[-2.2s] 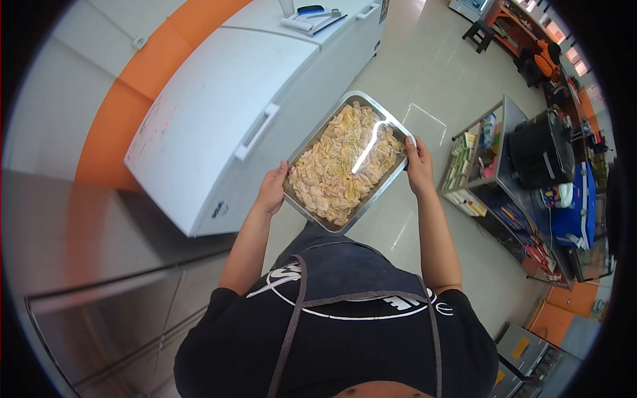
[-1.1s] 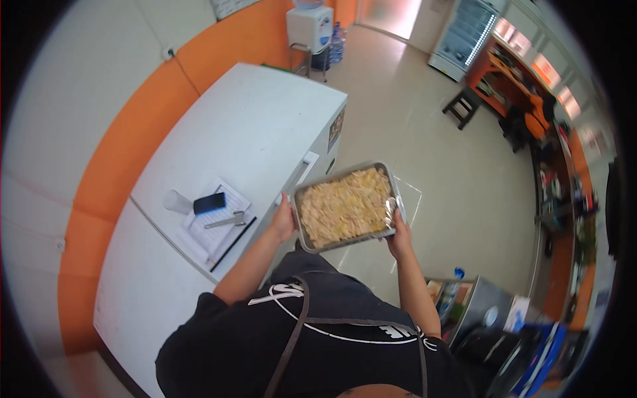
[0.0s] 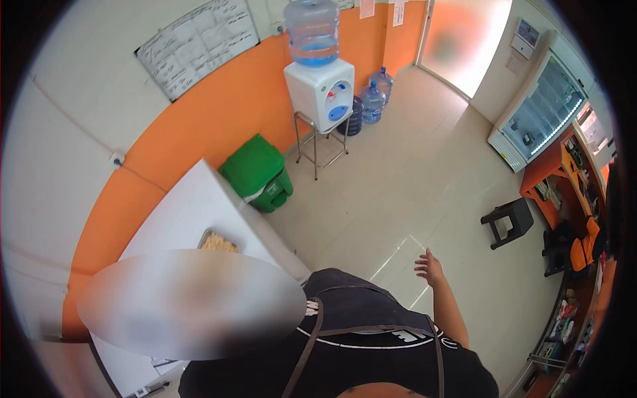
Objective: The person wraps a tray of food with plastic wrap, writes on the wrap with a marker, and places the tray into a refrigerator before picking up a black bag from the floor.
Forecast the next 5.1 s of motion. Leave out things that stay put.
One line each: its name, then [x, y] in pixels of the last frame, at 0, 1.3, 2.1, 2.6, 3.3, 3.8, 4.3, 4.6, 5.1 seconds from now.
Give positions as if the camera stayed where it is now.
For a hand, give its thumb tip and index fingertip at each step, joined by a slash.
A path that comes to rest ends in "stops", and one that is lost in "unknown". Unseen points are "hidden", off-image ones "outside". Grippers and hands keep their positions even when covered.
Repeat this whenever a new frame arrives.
white marker pen: hidden hidden [540, 159] [529, 148] [546, 172] [555, 187] [557, 194] stops
black marker cap: hidden hidden [542, 165] [544, 169] [546, 174] [554, 188] hidden hidden hidden

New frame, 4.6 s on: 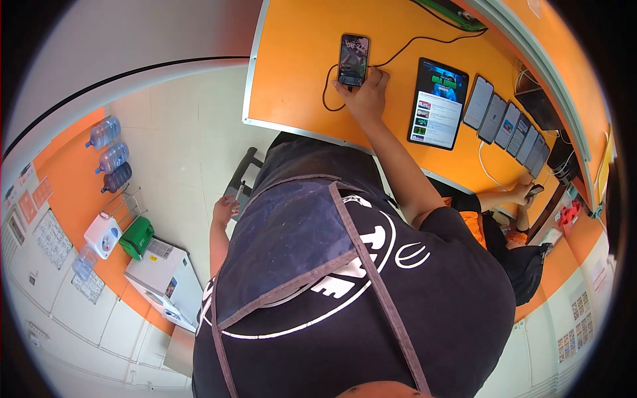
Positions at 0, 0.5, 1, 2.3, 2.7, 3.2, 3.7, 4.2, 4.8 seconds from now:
white marker pen: [239, 193] [237, 188] [236, 187] [205, 170] [164, 202] [133, 235] [144, 281] [155, 311] [165, 328]
black marker cap: hidden hidden hidden [202, 156] [161, 194] [157, 260] [159, 293] [161, 313] [188, 322]
left hand: [236, 201]/[234, 195] [234, 196]/[232, 190] [233, 193]/[231, 188] [202, 183]/[202, 175] [166, 208]/[168, 200] [135, 246]/[140, 240] [149, 281]/[150, 278] [161, 314]/[162, 311] [189, 323]/[188, 321]
right hand: [337, 84]/[373, 70] [336, 83]/[371, 69] [337, 83]/[373, 69] [325, 61]/[363, 54] [171, 199]/[162, 191] [138, 234]/[137, 230] [147, 284]/[146, 281] [158, 314]/[158, 312] [168, 330]/[167, 328]

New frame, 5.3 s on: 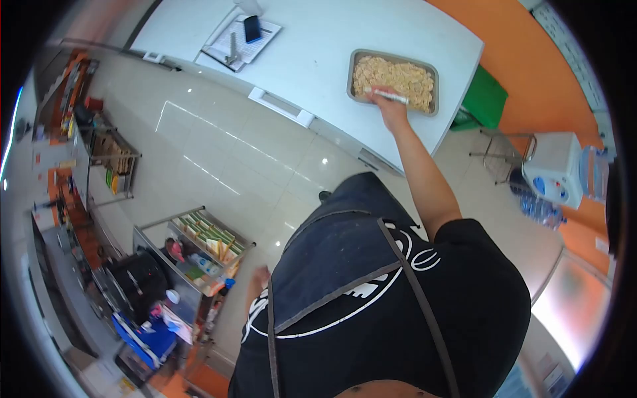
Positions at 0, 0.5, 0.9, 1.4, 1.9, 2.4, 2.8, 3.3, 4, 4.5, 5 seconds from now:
white marker pen: [388, 96] [378, 53] [375, 53] [375, 54] [377, 55] [382, 57] [384, 56] [387, 58] [389, 59] [396, 64] [395, 64]
left hand: [267, 264]/[270, 271] [276, 76]/[273, 85] [296, 61]/[293, 62] stops
right hand: [371, 94]/[371, 89] [364, 53]/[367, 51] [362, 51]/[366, 49] [363, 52]/[366, 49] [364, 52]/[368, 51] [369, 54]/[373, 53] [370, 54]/[373, 53] [373, 54]/[377, 54] [376, 55]/[380, 55] [380, 58]/[384, 59] [381, 58]/[385, 59]

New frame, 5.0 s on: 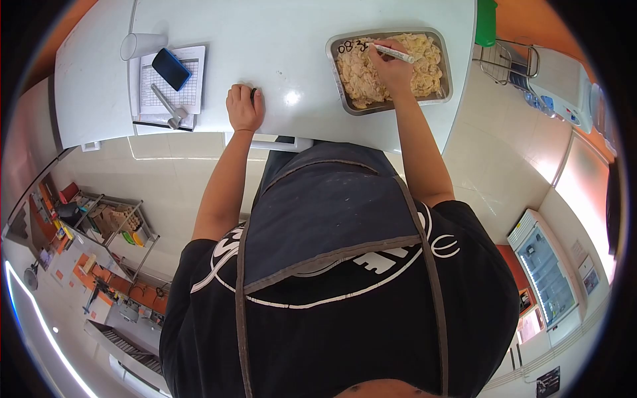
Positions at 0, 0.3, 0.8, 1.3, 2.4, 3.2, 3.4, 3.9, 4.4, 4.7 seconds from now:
white marker pen: [393, 53] [408, 59] [368, 64] [378, 66] [384, 67] [391, 64] [391, 66] [393, 63] [427, 68] [430, 59]
right hand: [372, 49]/[377, 47] [385, 52]/[390, 49] [350, 63]/[353, 57] [356, 65]/[360, 62] [362, 66]/[368, 62] [369, 62]/[374, 59] [369, 64]/[375, 60] [371, 58]/[376, 56] [401, 58]/[406, 54] [412, 54]/[416, 50]

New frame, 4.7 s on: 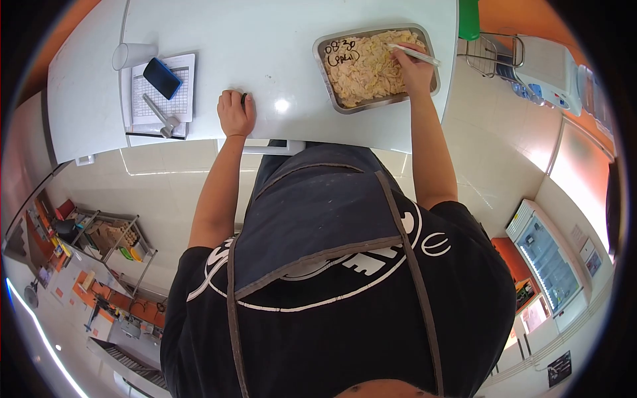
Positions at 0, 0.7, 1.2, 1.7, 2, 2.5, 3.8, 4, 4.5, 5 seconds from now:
white marker pen: [415, 54] [416, 43] [422, 44] [427, 45] [430, 45] [439, 49] [434, 46] [439, 47] [439, 47] [443, 52]
right hand: [397, 50]/[401, 46] [398, 41]/[402, 40] [401, 42]/[406, 41] [406, 41]/[410, 41] [410, 39]/[413, 39] [418, 42]/[422, 41] [416, 40]/[420, 40] [419, 40]/[423, 40] [420, 41]/[424, 40] [426, 45]/[431, 46]

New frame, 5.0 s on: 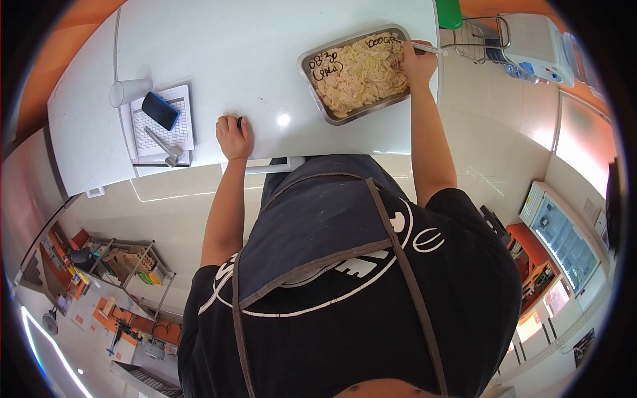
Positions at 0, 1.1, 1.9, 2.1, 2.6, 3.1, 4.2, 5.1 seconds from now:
metal tray of food covered in plastic wrap: [361, 75] [361, 75] [361, 75] [361, 75] [351, 81] [257, 144] [146, 250] [107, 277]
white marker pen: [424, 48] [363, 114] [355, 128] [377, 99] [414, 74] [315, 101] [140, 226] hidden
black marker cap: [240, 121] [311, 116] [324, 142] [344, 114] [402, 89] [318, 128] hidden hidden
left hand: [245, 119]/[239, 121] [315, 125]/[318, 108] [321, 146]/[324, 152] [325, 126]/[329, 128] [308, 86]/[300, 93] [214, 166]/[228, 155] [149, 269]/[150, 259] [120, 288]/[120, 281]
right hand: [406, 44]/[411, 44] [340, 120]/[340, 110] [333, 139]/[333, 141] [364, 102]/[362, 99] [409, 71]/[401, 73] [309, 107]/[302, 108] [132, 230]/[140, 228] [98, 271]/[101, 269]

